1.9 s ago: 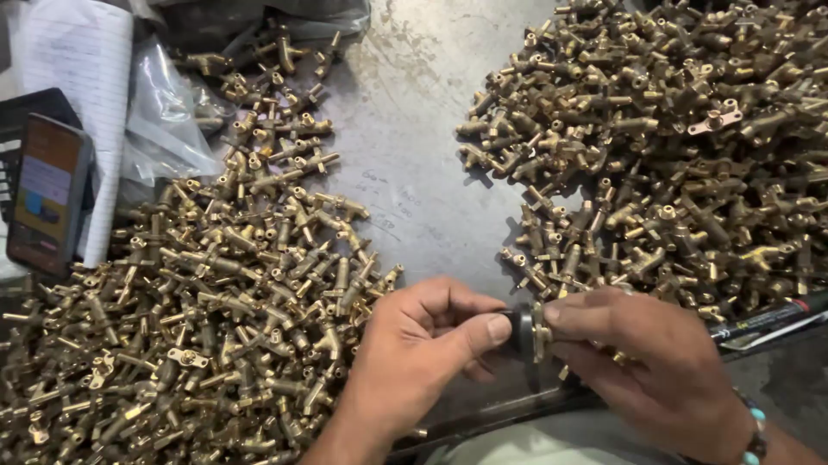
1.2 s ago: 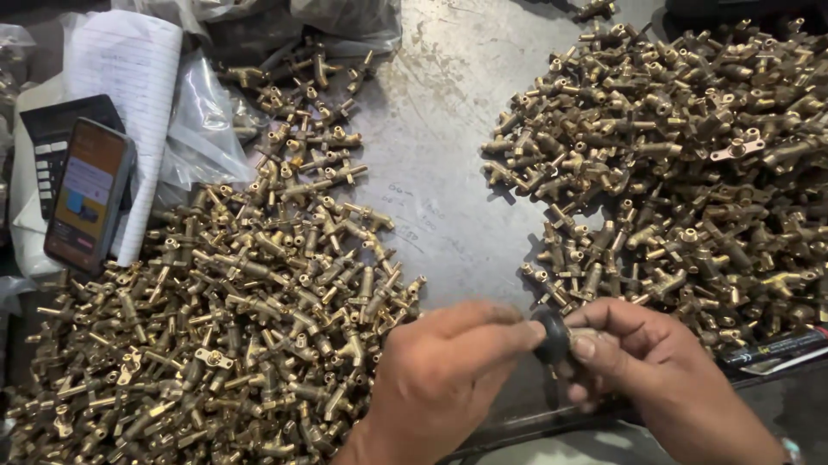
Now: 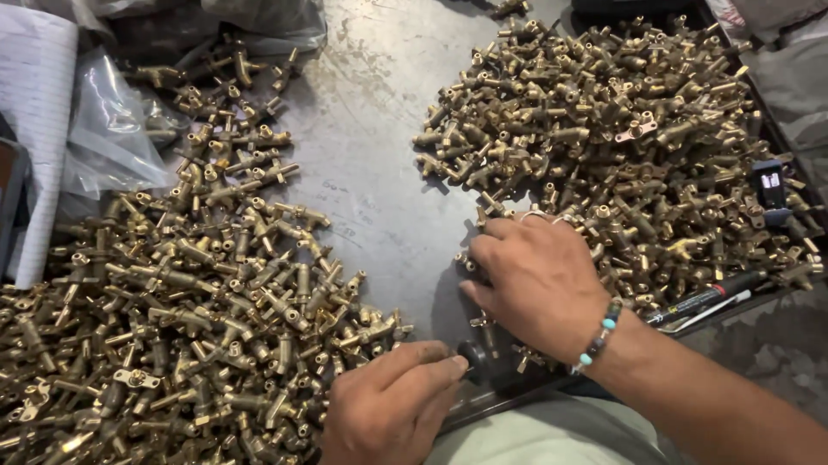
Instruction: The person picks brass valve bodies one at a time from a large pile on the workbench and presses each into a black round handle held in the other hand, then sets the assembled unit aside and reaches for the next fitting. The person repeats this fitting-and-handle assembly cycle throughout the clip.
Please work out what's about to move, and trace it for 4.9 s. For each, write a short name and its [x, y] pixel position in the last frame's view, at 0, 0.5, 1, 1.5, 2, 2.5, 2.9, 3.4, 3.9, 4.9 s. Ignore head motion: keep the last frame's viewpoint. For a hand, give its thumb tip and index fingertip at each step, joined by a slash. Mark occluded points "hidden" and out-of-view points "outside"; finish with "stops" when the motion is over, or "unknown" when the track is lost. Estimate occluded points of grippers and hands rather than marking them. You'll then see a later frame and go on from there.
black round knob handle: [471, 360] [464, 328] [467, 333] [467, 330] [468, 352] [460, 327] [449, 357] [469, 351] [440, 307] [459, 324]
brass valve body: hidden [522, 293] [504, 329] [512, 326] [501, 349] [513, 295] [398, 273] stops
brass valve body: hidden hidden hidden hidden hidden hidden hidden hidden [485, 295] [488, 320]
left hand: [456, 383]/[457, 363] [450, 354]/[444, 326] [450, 356]/[444, 331] [448, 353]/[443, 324] [445, 345]/[449, 338] [449, 354]/[448, 338] [437, 383]/[429, 364] [449, 373]/[450, 354] [422, 327]/[415, 301] [439, 330]/[444, 316]
right hand: [469, 290]/[487, 268] [539, 294]/[527, 281] [523, 346]/[513, 320] [531, 340]/[524, 318] [517, 360]/[511, 346] [526, 297]/[519, 288] [482, 246]/[503, 229] [476, 251]/[496, 229] [488, 311]/[482, 282] [502, 335]/[490, 307]

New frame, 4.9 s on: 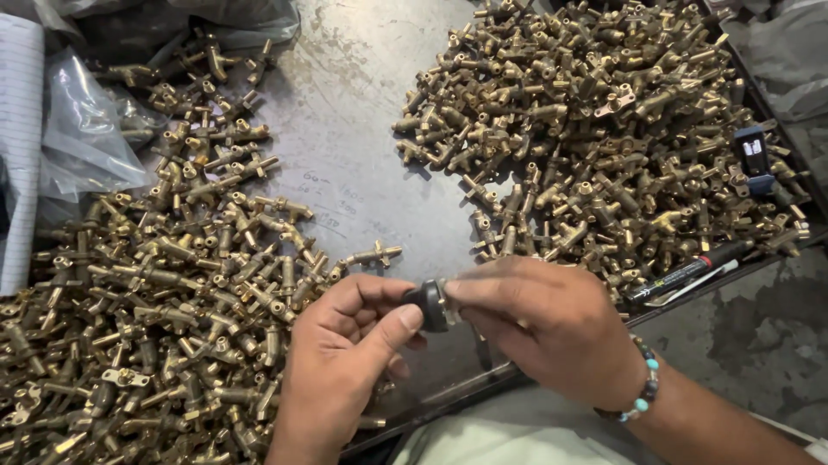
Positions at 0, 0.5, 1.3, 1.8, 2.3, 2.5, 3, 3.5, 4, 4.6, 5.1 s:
black round knob handle: [430, 306] [334, 299] [368, 299] [412, 290] [424, 301] [432, 309] [300, 288] [398, 293] [435, 302] [440, 306] [305, 268]
brass valve body: [455, 300] [425, 268] hidden hidden hidden hidden hidden hidden hidden hidden hidden
brass valve body: hidden hidden [466, 215] [453, 278] [456, 291] [459, 300] hidden hidden hidden hidden hidden
brass valve body: hidden hidden hidden [463, 229] [463, 229] [463, 229] [463, 229] [471, 227] [466, 292] [473, 297] [360, 332]
left hand: [409, 314]/[415, 300] [339, 325]/[321, 305] [359, 322]/[342, 299] [396, 309]/[388, 290] [405, 315]/[405, 301] [410, 323]/[406, 305] [293, 313]/[268, 299] [385, 317]/[370, 297] [415, 320]/[404, 297] [423, 327]/[420, 300] [307, 301]/[288, 284]
right hand: [471, 314]/[456, 286] [452, 288]/[433, 248] [482, 225]/[473, 204] [474, 267]/[452, 272] [461, 302]/[450, 285] [466, 281]/[477, 316] [452, 240]/[464, 217] [479, 220]/[482, 211] [480, 299]/[474, 281] [481, 301]/[472, 287] [438, 339]/[422, 285]

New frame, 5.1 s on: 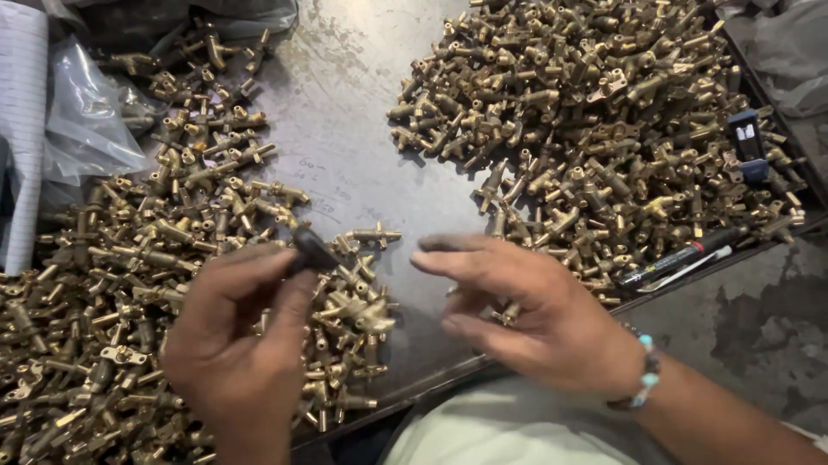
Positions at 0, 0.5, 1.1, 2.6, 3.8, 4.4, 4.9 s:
black round knob handle: [312, 251] [393, 281] [453, 312] [419, 287] [464, 326] [427, 301] [381, 282]
brass valve body: hidden [458, 304] [482, 307] hidden hidden hidden hidden
brass valve body: hidden hidden hidden [477, 276] [492, 324] [497, 276] hidden
brass valve body: hidden hidden hidden hidden hidden [481, 235] [464, 235]
left hand: [313, 283]/[294, 265] [379, 302]/[367, 280] [437, 331]/[431, 306] [405, 311]/[394, 287] [441, 331]/[441, 317] [415, 320]/[412, 304] [372, 307]/[361, 281]
right hand: [438, 322]/[424, 268] [464, 318]/[471, 302] [495, 320]/[484, 296] [478, 282]/[485, 271] [504, 337]/[508, 319] [521, 275]/[510, 270] [478, 243]/[471, 221]

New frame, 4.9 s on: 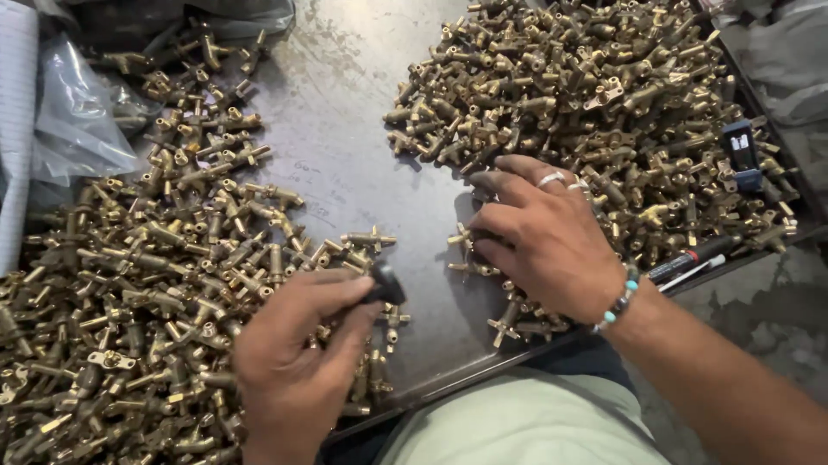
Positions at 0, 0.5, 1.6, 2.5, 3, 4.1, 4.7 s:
black round knob handle: [384, 283] [458, 284] [301, 267] [441, 291] [457, 292] [266, 265] [382, 280]
brass valve body: [467, 236] [489, 278] [391, 272] hidden hidden hidden hidden
brass valve body: hidden hidden hidden [494, 281] [489, 285] [365, 303] hidden
left hand: [374, 308]/[364, 282] [440, 305]/[437, 280] [303, 297]/[279, 279] [427, 309]/[420, 285] [442, 315]/[439, 290] [258, 293]/[234, 274] [370, 305]/[362, 278]
right hand: [481, 245]/[475, 223] [504, 296]/[496, 266] [469, 312]/[441, 231] [512, 263]/[495, 258] [505, 279]/[487, 293] [435, 286]/[409, 230] [476, 211]/[493, 193]

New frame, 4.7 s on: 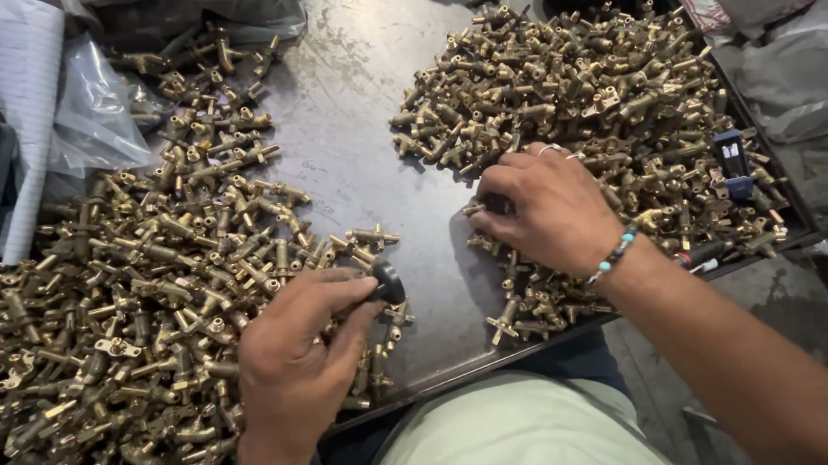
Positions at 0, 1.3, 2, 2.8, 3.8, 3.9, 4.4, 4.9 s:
black round knob handle: [386, 283] [448, 287] [458, 309] [327, 276] [452, 289] [454, 290] [455, 317] [450, 302]
brass valve body: [481, 207] [484, 282] [484, 308] [384, 316] hidden hidden hidden hidden
brass valve body: hidden [498, 253] [498, 253] [498, 253] [492, 284] [491, 284] [483, 315] [487, 292]
left hand: [373, 307]/[367, 280] [431, 303]/[429, 284] [437, 311]/[442, 292] [314, 300]/[297, 279] [435, 313]/[432, 289] [437, 309]/[437, 286] [434, 316]/[437, 304] [430, 327]/[437, 305]
right hand: [475, 220]/[492, 203] [501, 294]/[489, 269] [499, 324]/[502, 303] [503, 244]/[492, 215] [498, 298]/[489, 271] [499, 299]/[487, 272] [495, 327]/[487, 311] [502, 293]/[486, 290]

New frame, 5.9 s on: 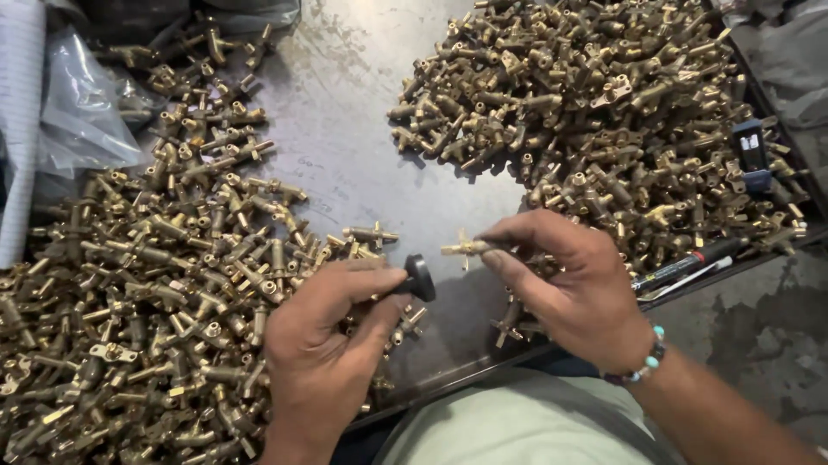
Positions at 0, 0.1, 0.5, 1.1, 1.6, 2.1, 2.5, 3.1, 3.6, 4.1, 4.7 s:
black round knob handle: [418, 278] [430, 280] [448, 295] [449, 302] [267, 308] [282, 339] [285, 329] [286, 324] [280, 321] [280, 315] [428, 291]
brass valve body: [474, 248] [477, 257] [477, 291] [477, 293] hidden hidden hidden hidden hidden hidden hidden
bunch of brass valve bodies: hidden hidden hidden [352, 277] [335, 310] [266, 262] [265, 249] stops
handful of brass valve bodies: hidden hidden hidden [429, 129] [429, 129] [429, 129] [429, 129] [397, 168] [445, 251] stops
brass valve body: hidden hidden hidden hidden hidden hidden hidden hidden [412, 139] [407, 171] [460, 272]
left hand: [403, 300]/[394, 274] [413, 303]/[408, 276] [427, 308]/[425, 286] [423, 317]/[428, 302] [268, 335]/[241, 317] [286, 362]/[257, 356] [284, 365]/[255, 352] [289, 356]/[264, 345] [278, 345]/[257, 333] [278, 340]/[255, 327] [411, 308]/[399, 292]
right hand: [492, 262]/[488, 240] [498, 270]/[492, 249] [495, 297]/[491, 279] [493, 285]/[481, 286] [371, 413]/[325, 243] [255, 338]/[254, 213] [297, 286]/[265, 171] [389, 184]/[395, 155] [430, 193]/[420, 154] [421, 172]/[422, 165] [486, 267]/[461, 267]

